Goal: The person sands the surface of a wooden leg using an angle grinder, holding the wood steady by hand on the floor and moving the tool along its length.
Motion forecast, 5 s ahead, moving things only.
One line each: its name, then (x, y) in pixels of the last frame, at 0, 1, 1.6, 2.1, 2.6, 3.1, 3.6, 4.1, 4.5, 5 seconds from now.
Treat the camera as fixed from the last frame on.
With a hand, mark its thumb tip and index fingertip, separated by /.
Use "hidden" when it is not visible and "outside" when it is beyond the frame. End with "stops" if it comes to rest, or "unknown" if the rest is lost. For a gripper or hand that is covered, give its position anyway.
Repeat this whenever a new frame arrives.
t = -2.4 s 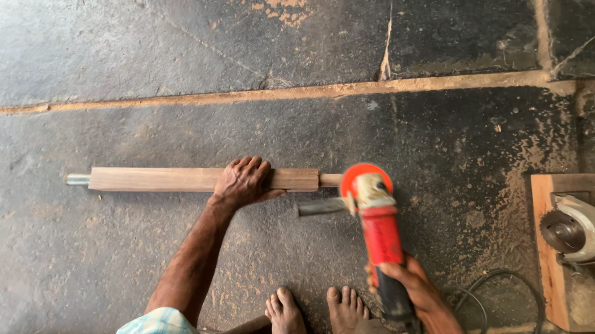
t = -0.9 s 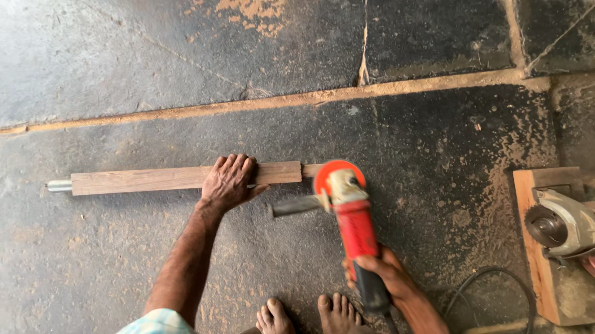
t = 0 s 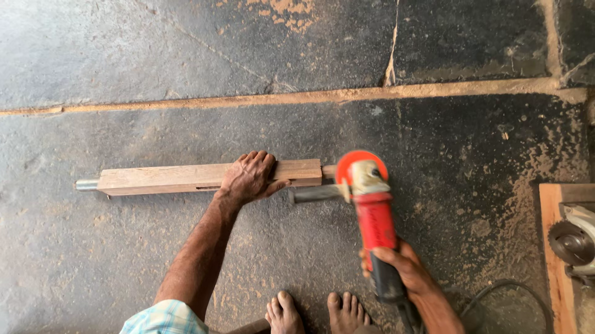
red angle grinder: (376, 223) (364, 218) (367, 211) (390, 219) (398, 220) (385, 222) (363, 223) (369, 228) stops
left hand: (288, 183)/(267, 165) (284, 174)/(264, 160) (284, 170)/(265, 155) (283, 178)/(269, 152) (284, 180)/(271, 153) (287, 175)/(266, 153) (284, 189)/(266, 166) (285, 187)/(268, 163) (285, 177)/(266, 161) (286, 176)/(266, 160)
right hand: (379, 252)/(368, 239) (371, 250)/(359, 236) (372, 241)/(361, 229) (390, 248)/(378, 234) (399, 249)/(385, 239) (390, 247)/(376, 239) (370, 252)/(359, 241) (373, 258)/(364, 246) (374, 260)/(362, 251) (372, 257)/(363, 242)

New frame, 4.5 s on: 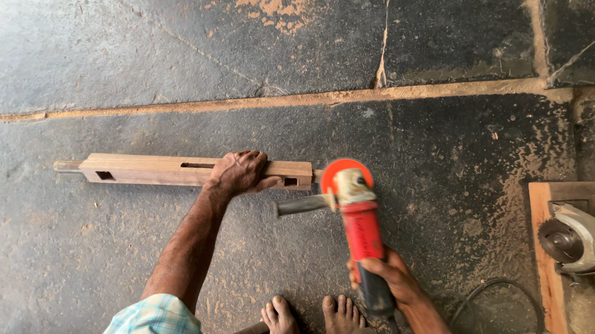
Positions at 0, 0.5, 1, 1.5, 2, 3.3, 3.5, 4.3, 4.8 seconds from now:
wooden leg with metal-capped end: (197, 172) (198, 171) (197, 170) (200, 167) (196, 167) (198, 161) (197, 159) (199, 153) (204, 150)
red angle grinder: (362, 231) (363, 230) (371, 237) (370, 236) (363, 226) (356, 223) (362, 226) (391, 235) (386, 234)
left hand: (278, 180)/(259, 163) (280, 179)/(259, 163) (279, 177)/(257, 164) (280, 174)/(258, 165) (276, 179)/(260, 159) (284, 175)/(269, 156) (284, 172)/(268, 156) (284, 181)/(271, 149) (283, 175)/(269, 146)
right hand: (369, 263)/(357, 254) (367, 260)/(358, 244) (374, 266)/(366, 248) (374, 267)/(363, 252) (370, 258)/(357, 246) (360, 254)/(350, 240) (365, 256)/(356, 241) (391, 263)/(379, 249) (385, 261)/(373, 244)

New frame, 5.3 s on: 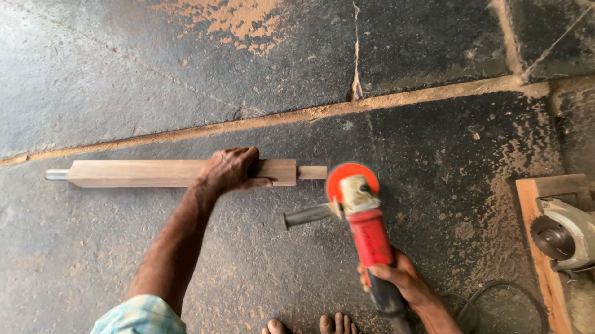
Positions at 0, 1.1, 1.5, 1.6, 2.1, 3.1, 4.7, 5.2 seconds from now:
wooden leg with metal-capped end: (185, 173) (191, 201) (195, 200) (192, 197) (195, 196) (193, 198) (197, 232) (197, 232)
red angle grinder: (370, 239) (381, 283) (379, 289) (390, 293) (379, 294) (360, 279) (483, 313) (541, 217)
left hand: (268, 186)/(252, 162) (276, 224)/(265, 193) (277, 221)/(268, 190) (278, 219)/(268, 188) (280, 214)/(268, 190) (280, 222)/(271, 185) outside unknown
right hand: (375, 267)/(363, 251) (388, 316)/(374, 298) (383, 322)/(372, 303) (391, 326)/(379, 306) (384, 327)/(369, 310) (370, 313)/(359, 296) outside/(441, 301) (484, 286)/(453, 239)

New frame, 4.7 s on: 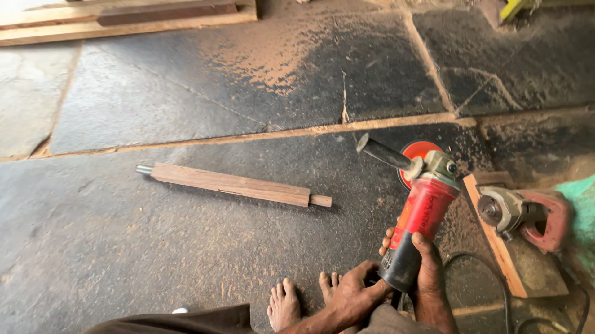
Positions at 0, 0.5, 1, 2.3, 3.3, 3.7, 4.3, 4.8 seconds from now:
wooden leg with metal-capped end: (232, 185) (232, 185) (232, 185) (225, 192) (224, 205) (223, 205) (231, 186) (237, 180)
red angle grinder: (423, 212) (450, 159) (393, 174) (407, 189) (398, 184) stops
short metal pipe sleeve: hidden hidden hidden (386, 281) (338, 224) (338, 226) (344, 229) (358, 255)
right hand: (419, 235)/(401, 220) (425, 201)/(410, 190) (366, 210)/(377, 192) (402, 235)/(424, 218) (339, 233)/(341, 219) (340, 234)/(340, 220) (343, 237)/(346, 222) (360, 263)/(358, 246)

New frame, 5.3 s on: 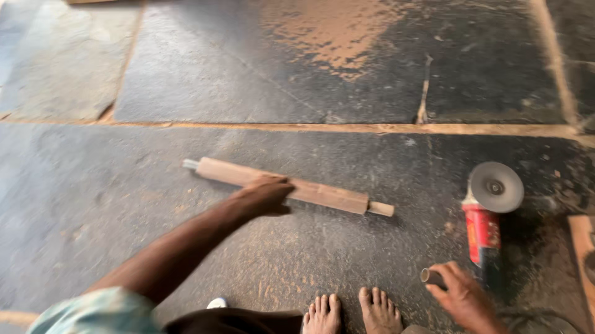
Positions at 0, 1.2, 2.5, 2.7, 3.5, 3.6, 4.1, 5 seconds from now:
wooden leg with metal-capped end: (284, 186) (214, 214) (51, 325) (48, 315) (89, 229) (98, 210) (106, 172) (244, 181)
short metal pipe sleeve: (432, 276) (299, 248) outside (163, 324) outside outside outside (406, 245)
left hand: (288, 212)/(289, 196) (264, 227)/(255, 208) (219, 288)/(156, 277) (204, 262)/(158, 253) (109, 49)/outside (63, 24)/outside outside (305, 162)/(288, 131)
right hand: (426, 289)/(428, 270) (290, 264)/(299, 233) outside/(158, 317) outside/(159, 295) (89, 30)/outside (58, 8)/outside outside (396, 256)/(403, 248)

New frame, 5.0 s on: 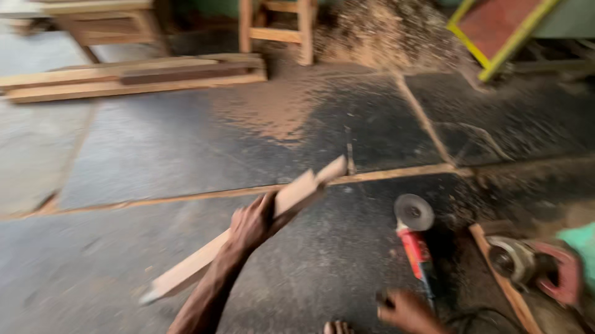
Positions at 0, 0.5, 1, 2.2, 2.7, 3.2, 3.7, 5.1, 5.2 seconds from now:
wooden leg with metal-capped end: (242, 234) (250, 253) (247, 255) (247, 255) (247, 255) (249, 248) stops
red angle grinder: (415, 247) (442, 275) (426, 256) (435, 197) (432, 245) (369, 274) (361, 276) (366, 268) (362, 267)
short metal pipe sleeve: (384, 299) outside hidden hidden hidden hidden hidden hidden hidden
left hand: (291, 219)/(275, 193) (301, 263)/(290, 234) (311, 246)/(293, 225) (391, 256)/(394, 269) (399, 300)/(402, 313) (293, 265)/(276, 240) (290, 269)/(276, 243) (294, 262)/(274, 243) (293, 263)/(273, 243)
right hand: (376, 310)/(382, 302) (433, 312)/(463, 294) (396, 239)/(411, 229) (407, 230)/(406, 216) (419, 269)/(418, 256) (372, 302)/(364, 301) (365, 304)/(360, 302) (372, 295)/(363, 300) (369, 294)/(360, 299)

